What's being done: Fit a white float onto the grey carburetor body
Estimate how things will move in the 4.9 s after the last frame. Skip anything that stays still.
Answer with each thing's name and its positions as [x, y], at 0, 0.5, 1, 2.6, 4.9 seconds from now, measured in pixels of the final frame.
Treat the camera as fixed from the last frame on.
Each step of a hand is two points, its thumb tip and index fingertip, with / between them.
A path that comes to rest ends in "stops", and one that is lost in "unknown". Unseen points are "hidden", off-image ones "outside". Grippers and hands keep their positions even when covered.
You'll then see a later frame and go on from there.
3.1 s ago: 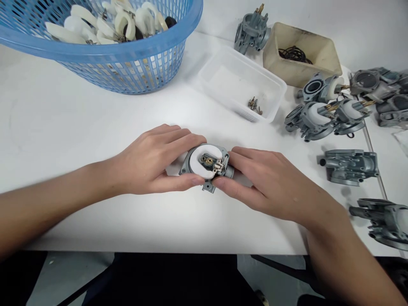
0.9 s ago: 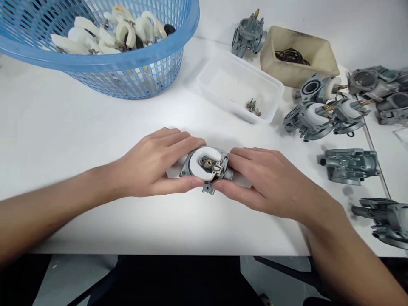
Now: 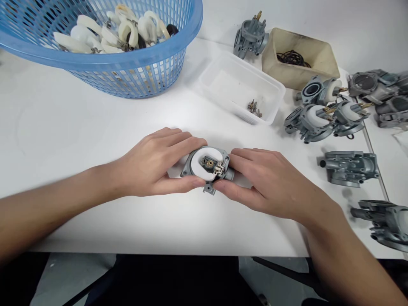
right hand: [213, 183]/[236, 180] [215, 184]/[231, 179] [216, 186]/[232, 178] [216, 188]/[233, 178] [218, 193]/[236, 177]

